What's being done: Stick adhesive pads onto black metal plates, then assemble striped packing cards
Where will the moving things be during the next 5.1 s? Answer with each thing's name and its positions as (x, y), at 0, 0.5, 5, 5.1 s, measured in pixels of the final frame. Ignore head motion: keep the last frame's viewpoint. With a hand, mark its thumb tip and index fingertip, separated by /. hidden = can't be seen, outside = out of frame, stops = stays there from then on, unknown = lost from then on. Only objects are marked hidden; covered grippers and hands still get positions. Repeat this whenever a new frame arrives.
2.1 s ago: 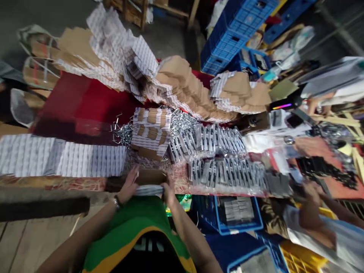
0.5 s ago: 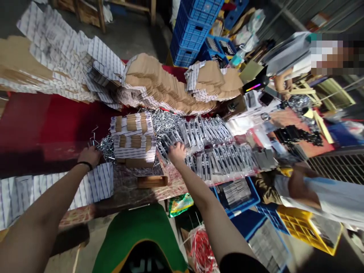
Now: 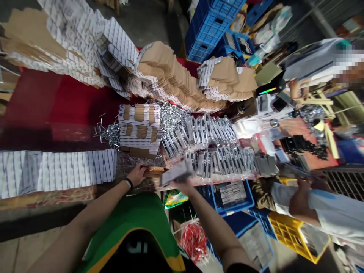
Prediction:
striped cardboard box: (155, 172) (148, 177) hidden hidden
bagged metal plate: (176, 172) (149, 176) hidden hidden
left hand: (148, 178)/(150, 170) (140, 180)/(139, 166) (138, 183)/(137, 175) (137, 183)/(137, 174)

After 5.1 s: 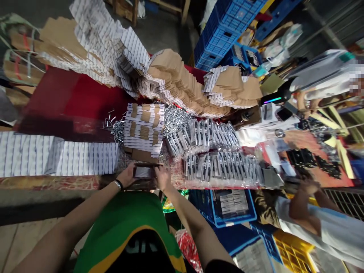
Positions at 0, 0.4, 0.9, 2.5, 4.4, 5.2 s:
striped cardboard box: (144, 172) (146, 176) (149, 177) (116, 158) stops
striped cardboard box: hidden hidden hidden (140, 200) (157, 169) (151, 172)
left hand: (137, 178)/(137, 169) (137, 179)/(142, 168) (145, 183)/(149, 171) (125, 195)/(132, 183) (151, 170)/(151, 167) (140, 174)/(146, 165)

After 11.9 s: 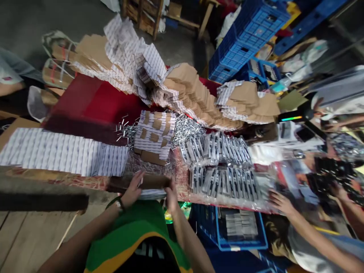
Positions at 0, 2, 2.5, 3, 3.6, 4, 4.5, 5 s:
striped cardboard box: (152, 187) (166, 171) (155, 175) (158, 179) (158, 180) (157, 175) (121, 159) (127, 161)
striped cardboard box: hidden hidden hidden hidden hidden hidden (149, 154) (156, 184)
bagged metal plate: hidden (197, 153) (158, 175) hidden hidden hidden hidden hidden
left hand: (140, 184)/(144, 174) (158, 177)/(160, 170) (147, 175)/(149, 164) (154, 181)/(157, 172) (153, 187)/(159, 175) (150, 184)/(153, 174) (130, 155)/(119, 144) (146, 181)/(148, 169)
right hand: (165, 187)/(163, 176) (188, 157)/(191, 156) unknown

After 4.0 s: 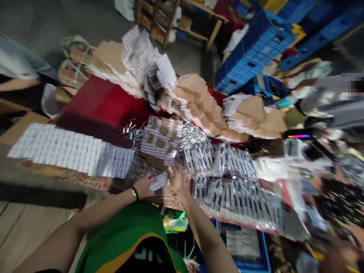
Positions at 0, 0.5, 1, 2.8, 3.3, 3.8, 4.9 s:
striped cardboard box: (160, 181) (126, 162) (131, 165) hidden hidden hidden hidden
striped cardboard box: hidden (154, 159) (159, 191) (166, 182) (157, 189) (157, 190) (123, 164)
bagged metal plate: hidden hidden hidden (186, 183) (157, 187) hidden hidden
left hand: (153, 190)/(156, 180) (136, 159)/(125, 147) (149, 187)/(151, 175) (148, 160)/(146, 159) (147, 190)/(152, 179) (152, 200)/(158, 183) (123, 165)/(117, 156)
right hand: (166, 172)/(170, 163) (167, 167)/(178, 154) (171, 189)/(171, 179) (184, 190)/(191, 190) (168, 189)/(169, 187) (164, 203)/(163, 186) (161, 165)/(176, 157)

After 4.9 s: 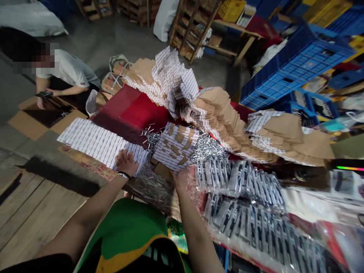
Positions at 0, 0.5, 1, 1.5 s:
striped cardboard box: (169, 161) (176, 179) (160, 217) (173, 194)
left hand: (138, 162)/(134, 153) (168, 170)/(168, 166) (145, 214)/(150, 212) (164, 188)/(165, 190)
right hand: (172, 170)/(188, 165) (188, 187)/(188, 180) (165, 215)/(163, 206) (178, 190)/(177, 185)

